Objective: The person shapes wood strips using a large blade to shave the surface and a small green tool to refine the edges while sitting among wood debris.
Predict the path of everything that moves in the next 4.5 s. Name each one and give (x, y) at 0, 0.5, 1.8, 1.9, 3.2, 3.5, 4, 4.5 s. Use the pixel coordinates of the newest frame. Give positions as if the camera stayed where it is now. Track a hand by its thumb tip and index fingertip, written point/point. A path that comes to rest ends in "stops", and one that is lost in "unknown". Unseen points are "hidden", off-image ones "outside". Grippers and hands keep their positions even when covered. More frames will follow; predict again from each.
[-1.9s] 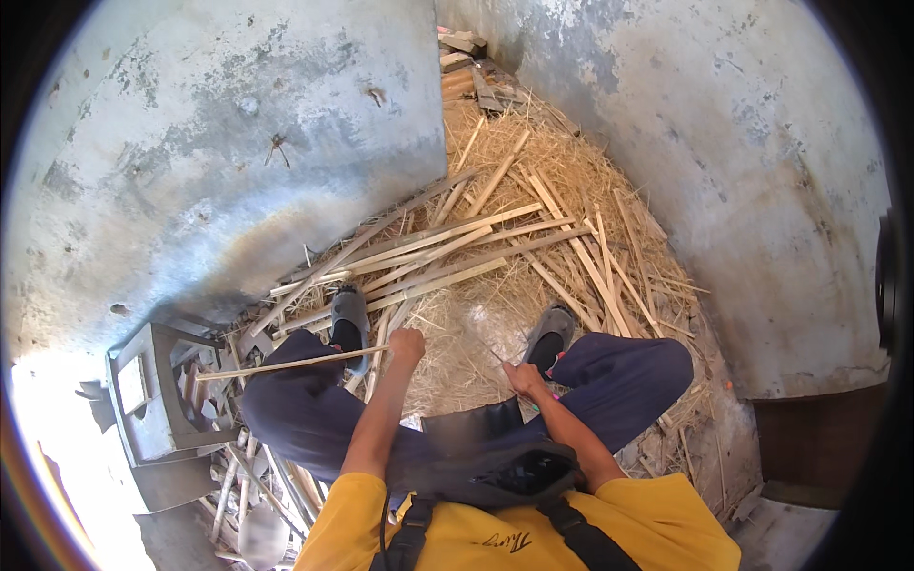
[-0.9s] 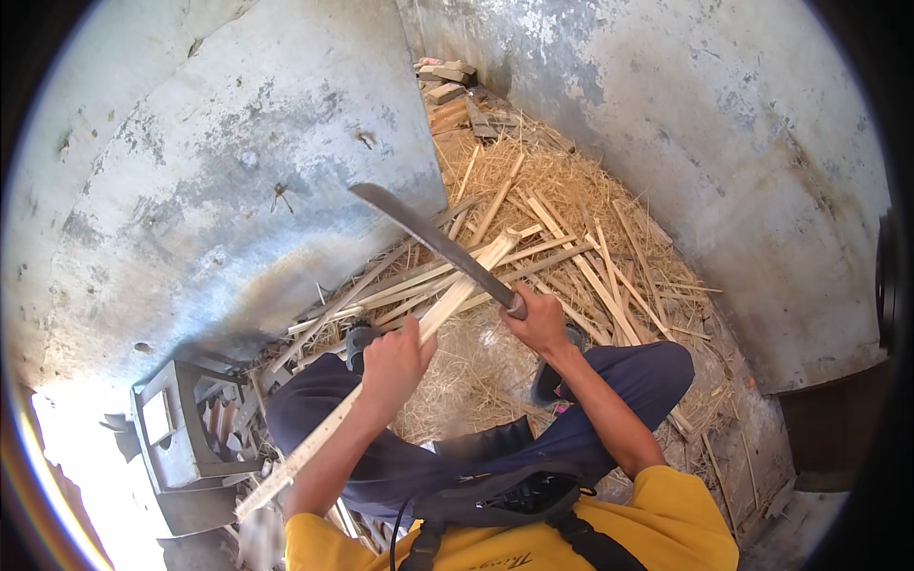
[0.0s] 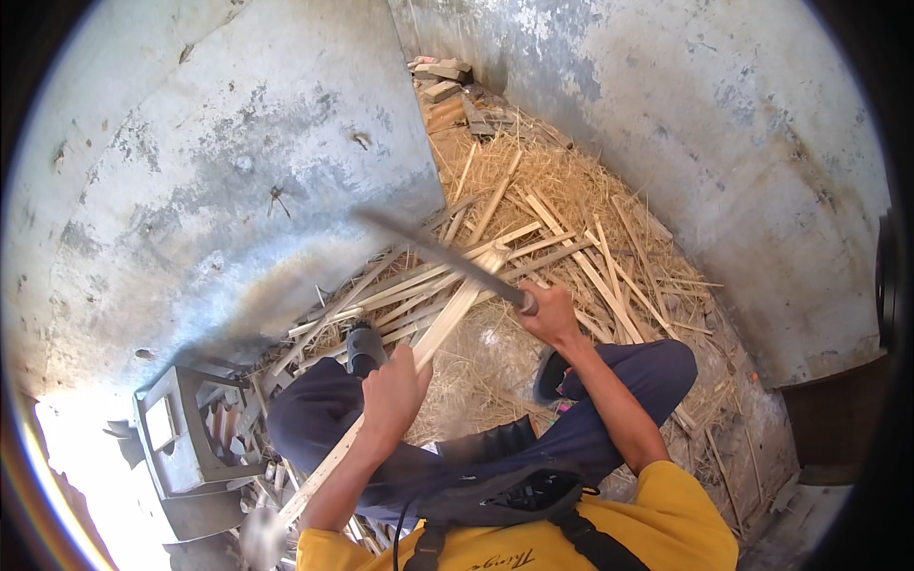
long machete: (450, 258) (495, 211) (415, 293) (409, 291) (466, 238) (496, 202) (397, 333) (441, 253)
pale bamboo strip: (403, 368) (398, 372) (413, 367) (413, 368) (423, 378) (416, 376) (420, 371) (424, 376)
left hand: (428, 368)/(405, 365) (426, 360)/(397, 366) (435, 355)/(421, 360) (435, 354)/(421, 360) (443, 369)/(433, 369) (431, 364)/(425, 362) (432, 361)/(414, 355) (436, 370)/(422, 370)
right hand: (518, 306)/(516, 292) (539, 283)/(544, 274) (504, 323)/(503, 309) (502, 326)/(501, 312) (525, 297)/(526, 286) (532, 291)/(534, 287) (496, 345)/(492, 334) (510, 313)/(507, 308)

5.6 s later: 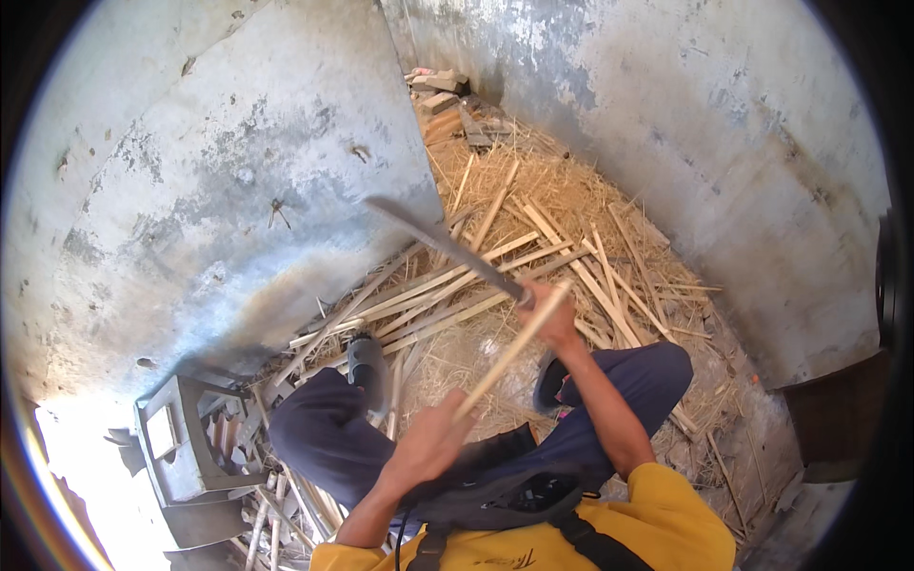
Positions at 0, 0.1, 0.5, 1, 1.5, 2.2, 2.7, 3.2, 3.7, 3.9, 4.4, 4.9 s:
long machete: (454, 250) (456, 247) (467, 232) (399, 309) (419, 285) (423, 285) (434, 271) (435, 277) (439, 289) (446, 279) (527, 192) (406, 305)
pale bamboo strip: (454, 420) (430, 405) (409, 388) (409, 388) (413, 387) (416, 382) (416, 381) (423, 381) (416, 384) (413, 379) (406, 379) (405, 380)
left hand: (465, 405)/(452, 408) (452, 398)/(442, 403) (428, 380)/(429, 393) (429, 379)/(423, 394) (429, 380)/(421, 390) (435, 380)/(410, 381) (433, 380)/(409, 379) (439, 382)/(417, 370) (414, 388)/(407, 370) (412, 388)/(408, 365) (411, 391)/(410, 375) (425, 410)/(412, 399)
right hand: (521, 301)/(522, 288) (518, 304)/(521, 293) (515, 308)/(520, 303) (490, 343)/(491, 334) (501, 327)/(502, 319) (508, 323)/(507, 314) (516, 319)/(515, 309) (528, 313)/(529, 302) (540, 312)/(537, 299) (545, 311)/(538, 297) (575, 285)/(573, 269) (518, 334)/(520, 324)

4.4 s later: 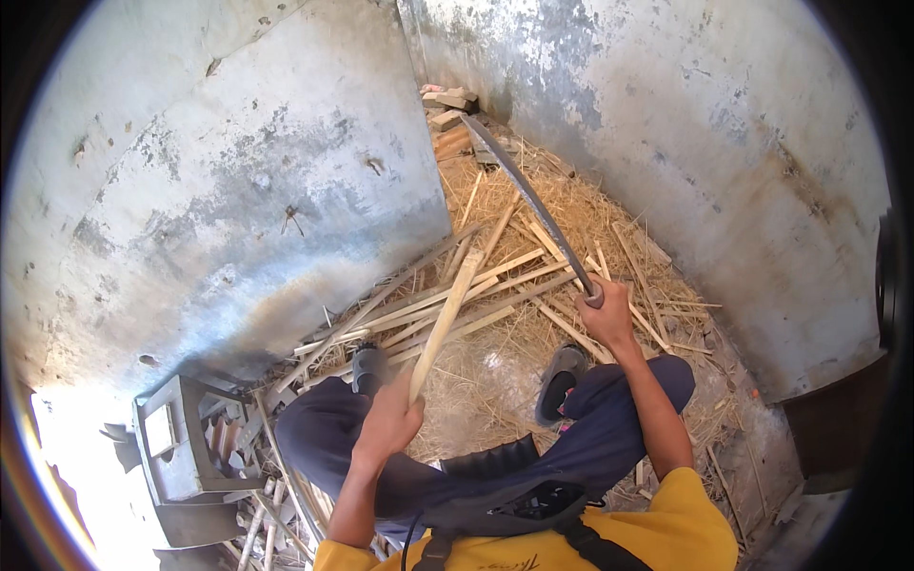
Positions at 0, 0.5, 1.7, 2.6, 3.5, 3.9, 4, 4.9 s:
long machete: (537, 207) (418, 313) (422, 333) (531, 227) (593, 254) (583, 233) (588, 232) (632, 228)
pale bamboo strip: (416, 385) (417, 385) (428, 379) (406, 384) (373, 341) (414, 355) (416, 358) (436, 360)
left hand: (420, 397)/(419, 381) (435, 414)/(422, 404) (441, 408)/(432, 397) (412, 404)/(408, 399) (382, 354)/(383, 343) (431, 364)/(418, 359) (433, 366)/(421, 360) (470, 361)/(474, 352)
right hand: (581, 297)/(579, 282) (526, 344)/(529, 333) (525, 350)/(526, 336) (564, 313)/(564, 302) (574, 292)/(577, 303) (552, 302)/(536, 290) (553, 303)/(535, 294) (595, 274)/(581, 269)

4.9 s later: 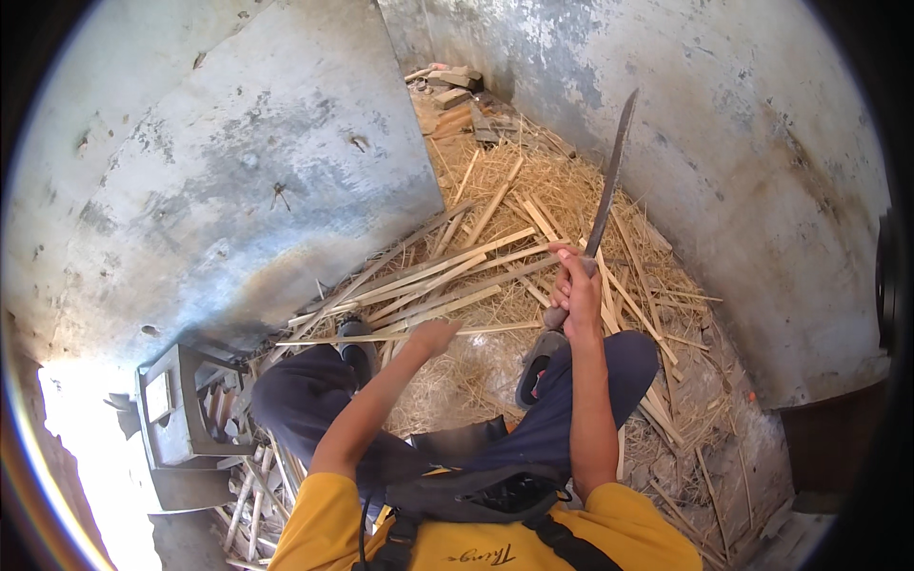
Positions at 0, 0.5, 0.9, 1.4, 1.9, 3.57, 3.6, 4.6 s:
long machete: (604, 204) (608, 208) (601, 210) (591, 206) (567, 211) (631, 234) (631, 231) (459, 206)
long pale bamboo strip: (407, 323) (407, 323) (407, 323) (399, 319) (398, 337) (422, 268) (419, 270) (322, 302)
left hand: (447, 338)/(452, 329) (461, 339)/(461, 320) (431, 341)/(420, 325) (422, 342)/(415, 321) (416, 339)/(413, 333) (445, 289)/(443, 266) (444, 289)/(442, 267) (377, 318)/(374, 313)
right hand: (561, 252)/(548, 247) (565, 250)/(553, 243) (561, 264)/(551, 258) (553, 267)/(546, 262) (538, 273)/(532, 269) (573, 237)/(569, 248) (570, 237)/(566, 248) (504, 279)/(512, 271)

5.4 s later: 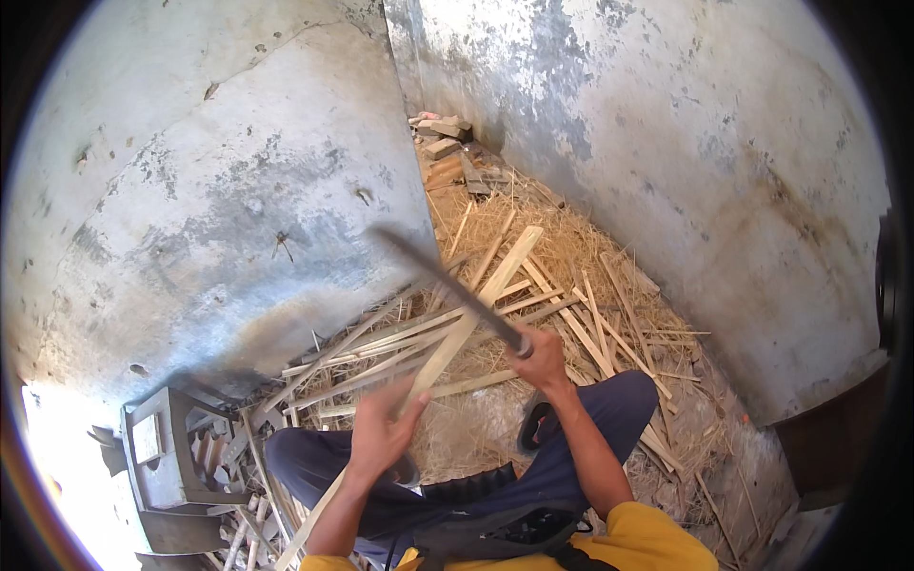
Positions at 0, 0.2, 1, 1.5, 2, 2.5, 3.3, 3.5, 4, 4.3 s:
long machete: (457, 288) (498, 252) (417, 333) (425, 315) (414, 324) (413, 326) (437, 315) (548, 259) (501, 275) (396, 356)
long pale bamboo strip: (414, 395) (410, 407) (395, 420) (399, 410) (402, 403) (400, 408) (395, 422) (378, 431) (393, 430) (402, 421)
left hand: (425, 397)/(418, 379) (421, 411)/(413, 395) (392, 418)/(405, 440) (396, 407)/(405, 430) (400, 402)/(407, 422) (397, 408)/(404, 430) (391, 421)/(398, 443) (372, 433)/(383, 456) (386, 427)/(399, 453) (405, 418)/(407, 433)
right hand: (512, 340)/(515, 339) (521, 329)/(528, 335) (497, 364)/(496, 352) (492, 365)/(491, 353) (488, 368)/(485, 353) (494, 360)/(490, 352) (509, 345)/(506, 335) (546, 318)/(547, 319) (507, 340)/(512, 345) (475, 378)/(478, 371)

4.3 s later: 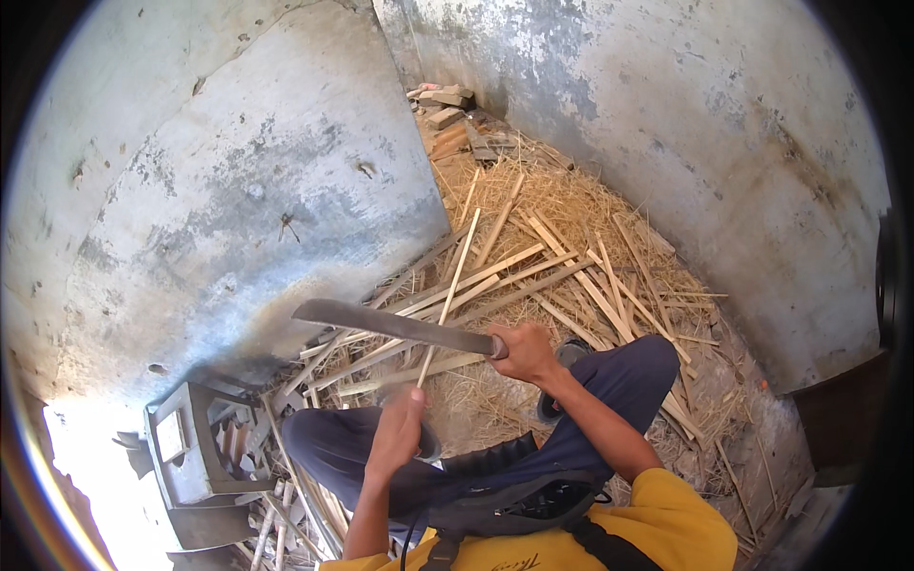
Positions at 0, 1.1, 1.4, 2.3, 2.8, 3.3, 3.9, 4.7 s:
long machete: (407, 328) (571, 220) (617, 183) (634, 211) (607, 209) (594, 216) (582, 214) (570, 218)
long pale bamboo strip: (416, 395) (368, 384) (395, 309) (447, 360) stops
long tan bamboo strip: (416, 326) (416, 326) (416, 326) (416, 326) (416, 326) (416, 326) (390, 309) (382, 269)
left hand: (418, 392)/(422, 407) (375, 395)/(359, 401) (420, 307)/(400, 302) (431, 352)/(426, 334) (433, 351)/(418, 329) (428, 342)/(424, 329) (393, 314)/(396, 304) (270, 300)/(266, 295)
right hand: (488, 347)/(491, 339) (553, 274)/(554, 283) (577, 265)/(581, 275) (592, 283)/(598, 288) (579, 287)/(586, 295) (573, 297)/(578, 301) (564, 294)/(569, 298) (547, 277)/(539, 266)

